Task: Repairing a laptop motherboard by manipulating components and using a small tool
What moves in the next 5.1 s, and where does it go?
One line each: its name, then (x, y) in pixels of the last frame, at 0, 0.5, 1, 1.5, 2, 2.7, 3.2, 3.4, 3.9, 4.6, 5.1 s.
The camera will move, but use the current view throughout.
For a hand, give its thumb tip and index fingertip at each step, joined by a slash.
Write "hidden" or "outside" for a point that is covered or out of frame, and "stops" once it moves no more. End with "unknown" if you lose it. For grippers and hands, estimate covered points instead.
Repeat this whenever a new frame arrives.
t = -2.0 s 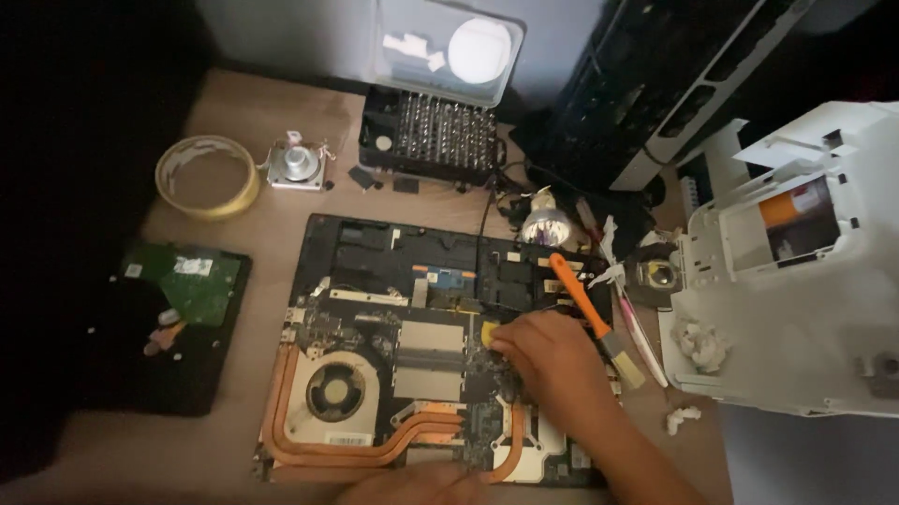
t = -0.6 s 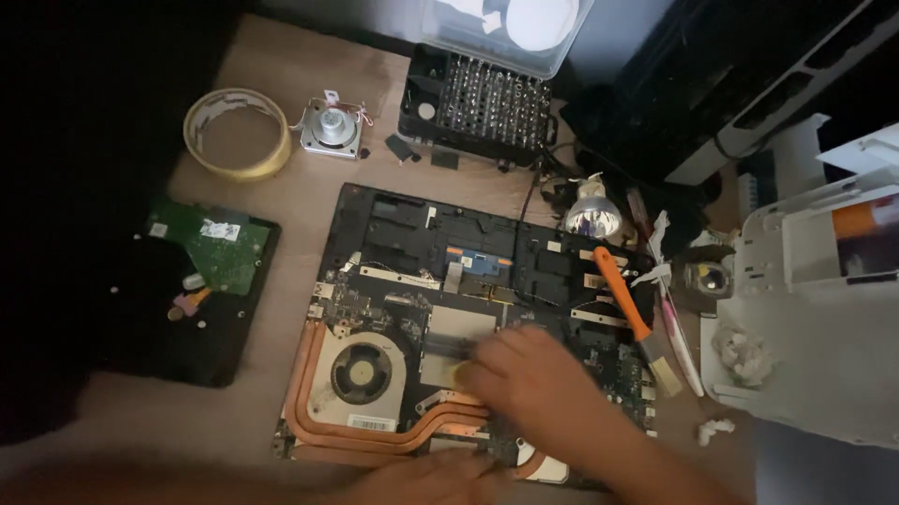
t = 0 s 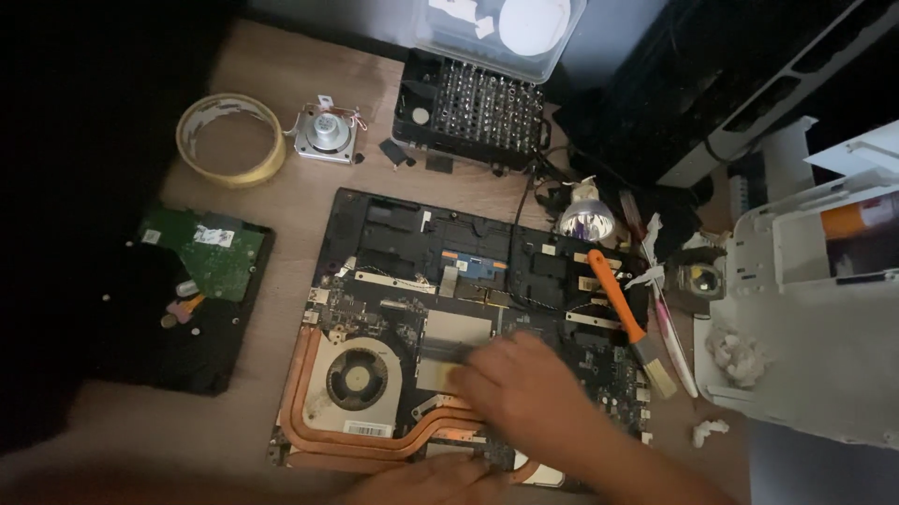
small yellow sponge: (451, 376) (433, 373) (441, 378) (458, 380) (467, 381) (450, 375) (456, 375) (458, 375) (465, 375) (459, 362) (445, 363)
left hand: outside/(512, 480) outside/(503, 482) outside/(504, 487) outside/(504, 488) outside/(505, 488) outside/(510, 484) outside/(514, 490) outside (384, 312)/(358, 231) (389, 315)/(380, 245) (390, 318)/(379, 249)
right hand: (466, 392)/(453, 376) (437, 383)/(435, 373) (453, 419)/(437, 381) (469, 427)/(456, 377) (481, 439)/(470, 377) (468, 378)/(453, 373) (447, 375)/(444, 374) (468, 391)/(490, 391) (463, 376)/(471, 373) (448, 370)/(448, 332) (430, 375)/(436, 328)

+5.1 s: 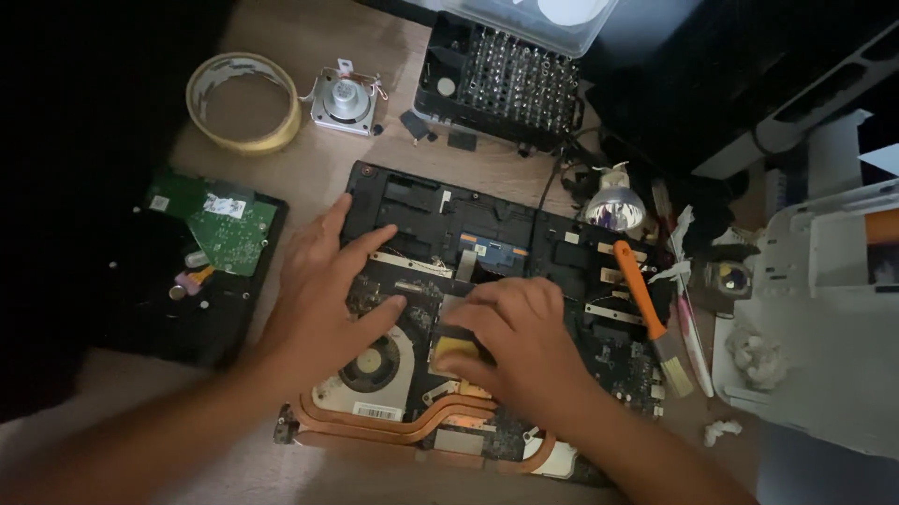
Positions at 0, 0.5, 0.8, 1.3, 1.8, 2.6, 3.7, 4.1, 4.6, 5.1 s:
small yellow sponge: (454, 352) (436, 363) (438, 367) (439, 370) (432, 369) (480, 376) (452, 367) (451, 370) (464, 372) (474, 378)
left hand: (398, 300)/(390, 228) (392, 301)/(389, 232) (394, 300)/(391, 232) (394, 304)/(397, 250) stops
right hand: (437, 363)/(446, 315) (434, 386)/(441, 370) (436, 383)/(430, 369) (439, 388)/(429, 377) (431, 361)/(436, 347) (480, 380)/(485, 368) (449, 377)/(458, 367) (448, 375)/(459, 364) (448, 391)/(458, 369) (500, 384)/(473, 376)

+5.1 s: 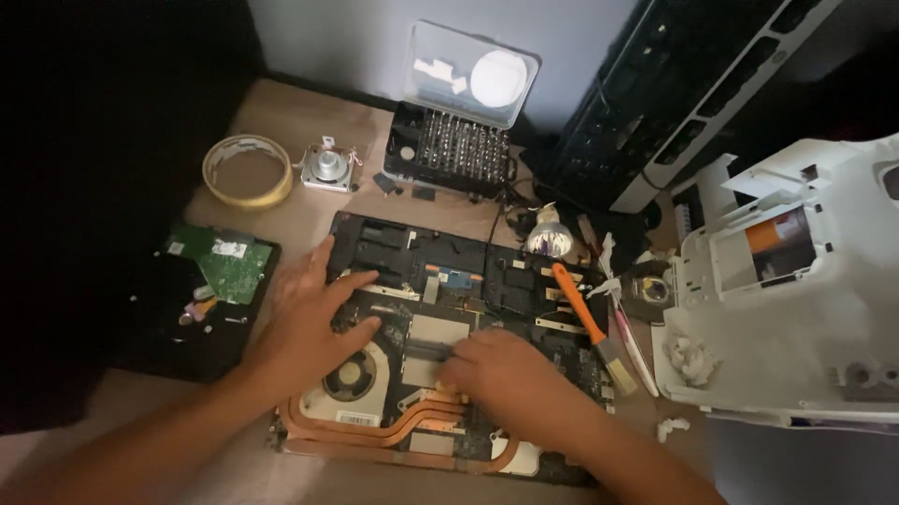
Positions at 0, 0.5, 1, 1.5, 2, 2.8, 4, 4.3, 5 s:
small yellow sponge: (444, 384) (435, 379) (425, 370) (422, 376) (451, 384) (454, 336) (422, 321) stops
right hand: (467, 389)/(442, 382) (461, 384)/(432, 382) (425, 391)/(430, 380) (419, 379)/(421, 367) (473, 389)/(459, 384) (466, 333)/(463, 332) (426, 351)/(419, 331) (427, 353)/(421, 334) (423, 368)/(417, 335)

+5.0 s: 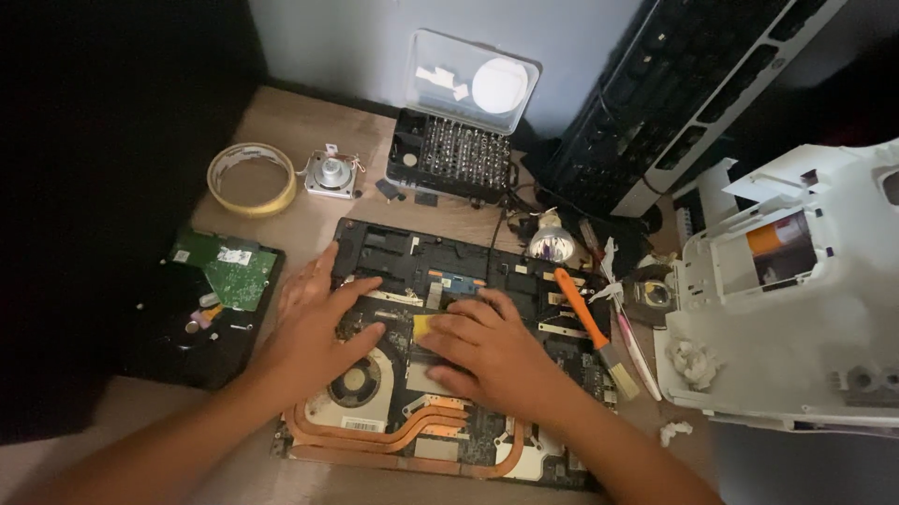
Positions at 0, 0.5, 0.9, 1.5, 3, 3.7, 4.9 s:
small yellow sponge: (424, 327) (440, 322) (442, 325) (431, 322) (453, 323) (446, 318) (411, 357)
left hand: (376, 330)/(376, 280) (377, 329)/(379, 282) (377, 329)/(378, 281) (377, 322)/(380, 276) (378, 324)/(379, 277) (377, 326)/(378, 280) (414, 389)/(417, 344)
right hand: (427, 372)/(421, 340) (431, 349)/(436, 335) (438, 351)/(439, 340) (437, 350)/(430, 339) (461, 334)/(454, 331) (458, 320)/(445, 323) (434, 381)/(417, 363)

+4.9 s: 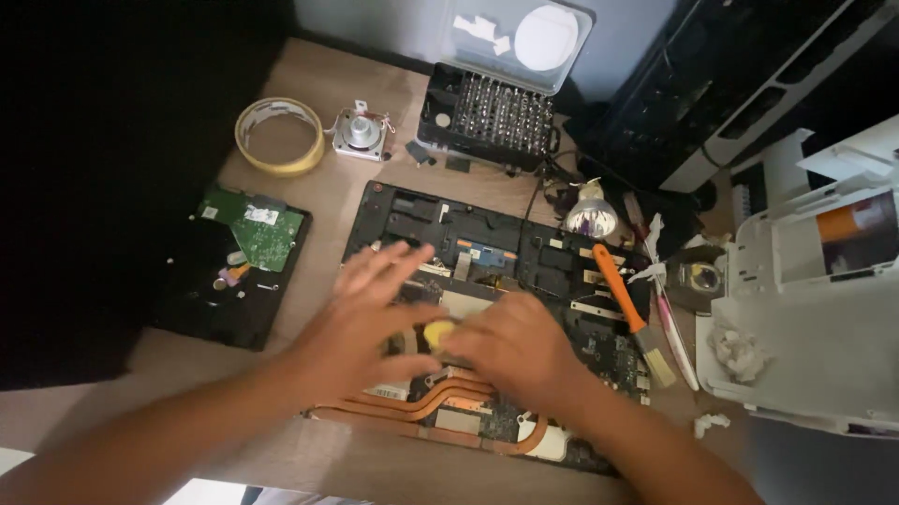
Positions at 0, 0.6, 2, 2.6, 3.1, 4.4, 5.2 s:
small yellow sponge: (438, 334) (485, 282) (452, 314) (456, 311) (456, 312) (470, 292) (461, 311)
left hand: (439, 366)/(445, 320) (358, 257)/(351, 210) (393, 283)/(412, 261) (402, 290)/(422, 287) (407, 296)/(419, 290) (411, 302)/(425, 294) (412, 308)/(423, 300)
right hand: (461, 360)/(444, 340) (492, 289)/(492, 277) (461, 326)/(456, 313) (475, 320)/(462, 316) (475, 320)/(462, 311) (484, 304)/(466, 296) (471, 324)/(457, 320)

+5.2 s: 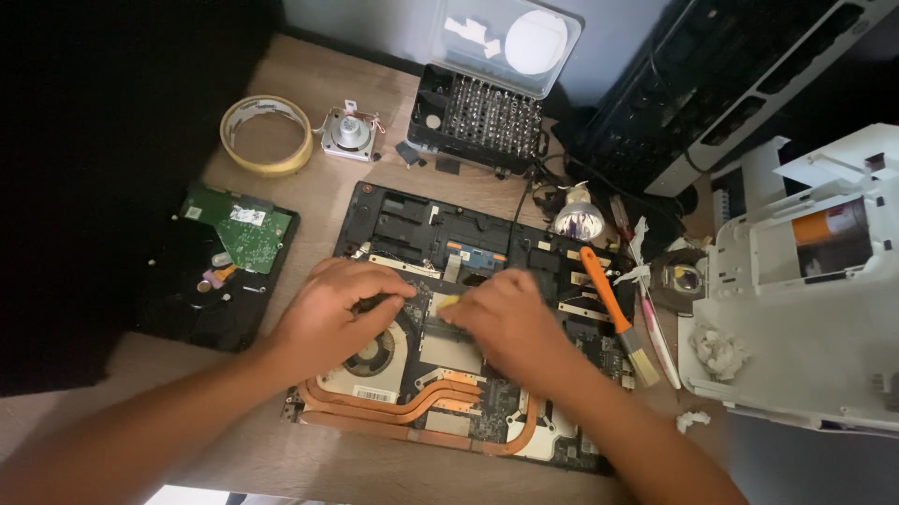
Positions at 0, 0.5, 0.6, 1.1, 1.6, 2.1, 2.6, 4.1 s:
small yellow sponge: (447, 306) (459, 292) (446, 303) (454, 293) (451, 292) (452, 303) (459, 291) (465, 291)
left hand: (399, 302)/(409, 294) (404, 322)/(416, 301) stops
right hand: (457, 318)/(444, 314) (468, 300)/(461, 295) (455, 318)/(443, 313) (467, 301)/(454, 293) (455, 312)/(441, 302) (451, 313)/(449, 312) (467, 299)/(458, 296) (470, 297)/(468, 286)

